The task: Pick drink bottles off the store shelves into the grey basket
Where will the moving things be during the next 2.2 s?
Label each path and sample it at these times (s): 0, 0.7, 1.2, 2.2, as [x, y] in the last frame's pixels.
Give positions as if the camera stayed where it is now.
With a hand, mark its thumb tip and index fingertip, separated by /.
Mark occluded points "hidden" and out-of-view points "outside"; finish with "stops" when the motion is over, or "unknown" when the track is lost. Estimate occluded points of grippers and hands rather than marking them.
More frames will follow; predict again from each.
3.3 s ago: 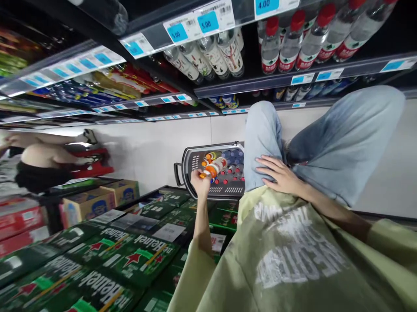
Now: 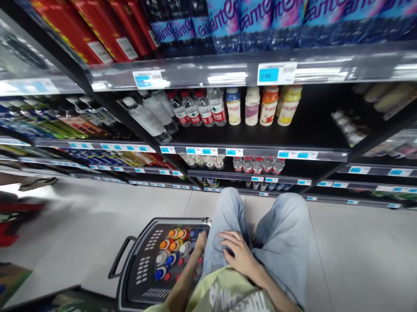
small red-capped water bottle: [238, 164] [238, 164] [238, 164] [233, 177]

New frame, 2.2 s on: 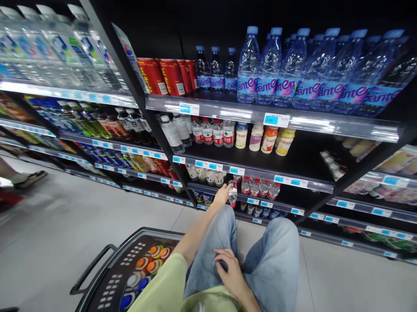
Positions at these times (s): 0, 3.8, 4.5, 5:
small red-capped water bottle: [233, 194] [253, 235] [236, 268] [247, 281]
left hand: [229, 191]/[231, 188] [249, 236]/[251, 235] [226, 276]/[230, 269] [261, 269]/[256, 264]
right hand: [219, 263]/[213, 262] [246, 308]/[247, 286] [228, 272]/[242, 255] [239, 299]/[232, 290]

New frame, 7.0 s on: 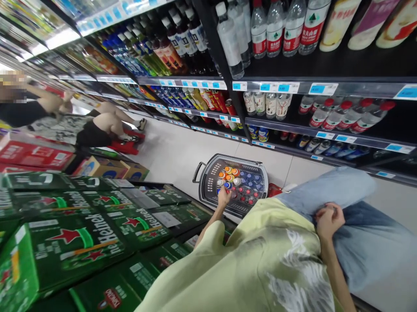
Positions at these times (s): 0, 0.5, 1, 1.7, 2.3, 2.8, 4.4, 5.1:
small red-capped water bottle: [235, 192] [251, 196] [259, 184] [265, 182] stops
small red-capped water bottle: [321, 114] [321, 114] [321, 114] [321, 114] [319, 112] [314, 120] [347, 186] [333, 189]
left hand: [230, 190]/[229, 190] [251, 191]/[249, 190] [261, 182]/[261, 178] [264, 175]/[266, 174] [321, 113]/[330, 103] [313, 124]/[317, 121] [350, 196]/[346, 183] [342, 177]/[344, 181]
right hand: [328, 202]/[326, 205] [327, 202]/[326, 206] [326, 203]/[322, 205] [324, 200]/[318, 203] [323, 199]/[317, 201] [320, 193]/[313, 196] [343, 196]/[326, 193] [340, 200]/[320, 201]

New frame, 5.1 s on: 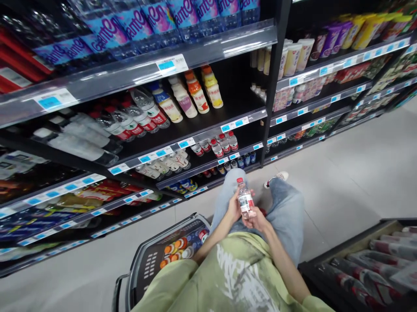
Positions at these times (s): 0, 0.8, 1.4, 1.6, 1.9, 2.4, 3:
small red-capped water bottle: [245, 198] [246, 203] [246, 204] [244, 207] [228, 214] [185, 226] [198, 241]
left hand: [240, 188]/[247, 188] [241, 189]/[245, 188] [243, 189]/[245, 190] [240, 196]/[240, 196] [221, 211]/[215, 214] [183, 228]/[179, 234] [203, 235]/[201, 236]
right hand: [249, 205]/[244, 215] [253, 197]/[243, 214] [256, 197]/[251, 202] [259, 198]/[256, 204] [250, 205]/[247, 209] [248, 207]/[252, 209] [249, 207]/[253, 210]

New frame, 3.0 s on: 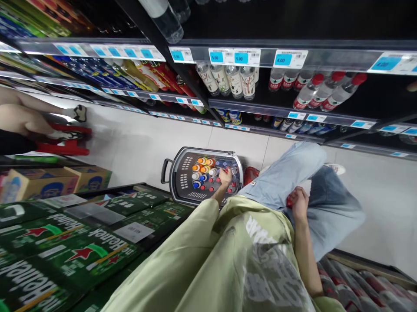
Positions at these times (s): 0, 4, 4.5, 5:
small red-capped water bottle: [307, 93] [307, 93] [302, 89] [281, 136]
left hand: [229, 169]/[228, 169] [269, 124]/[274, 114] [298, 96]/[302, 94] [284, 127]/[281, 130]
right hand: [295, 187]/[296, 191] [287, 182]/[280, 181] [280, 177]/[278, 174] [289, 174]/[288, 174]

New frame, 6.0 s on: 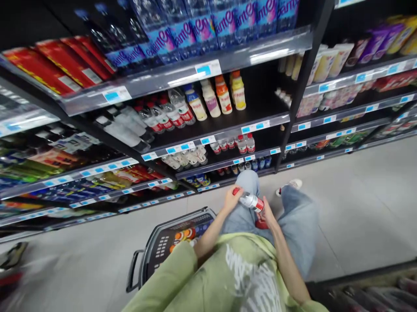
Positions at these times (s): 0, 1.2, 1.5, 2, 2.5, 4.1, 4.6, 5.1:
small red-capped water bottle: [250, 201] [251, 199] [251, 199] [254, 202] [230, 209] [209, 253] [212, 247] [214, 239]
left hand: [244, 188]/[242, 191] [241, 188]/[238, 190] [242, 188]/[239, 190] [242, 191]/[241, 195] [216, 199]/[214, 203] [217, 266]/[207, 270] [221, 243]/[217, 253] [213, 240]/[213, 243]
right hand: [262, 194]/[258, 210] [253, 207]/[260, 200] [254, 207]/[260, 198] [255, 209]/[262, 201] [255, 208]/[255, 210] [259, 205]/[263, 211] unknown

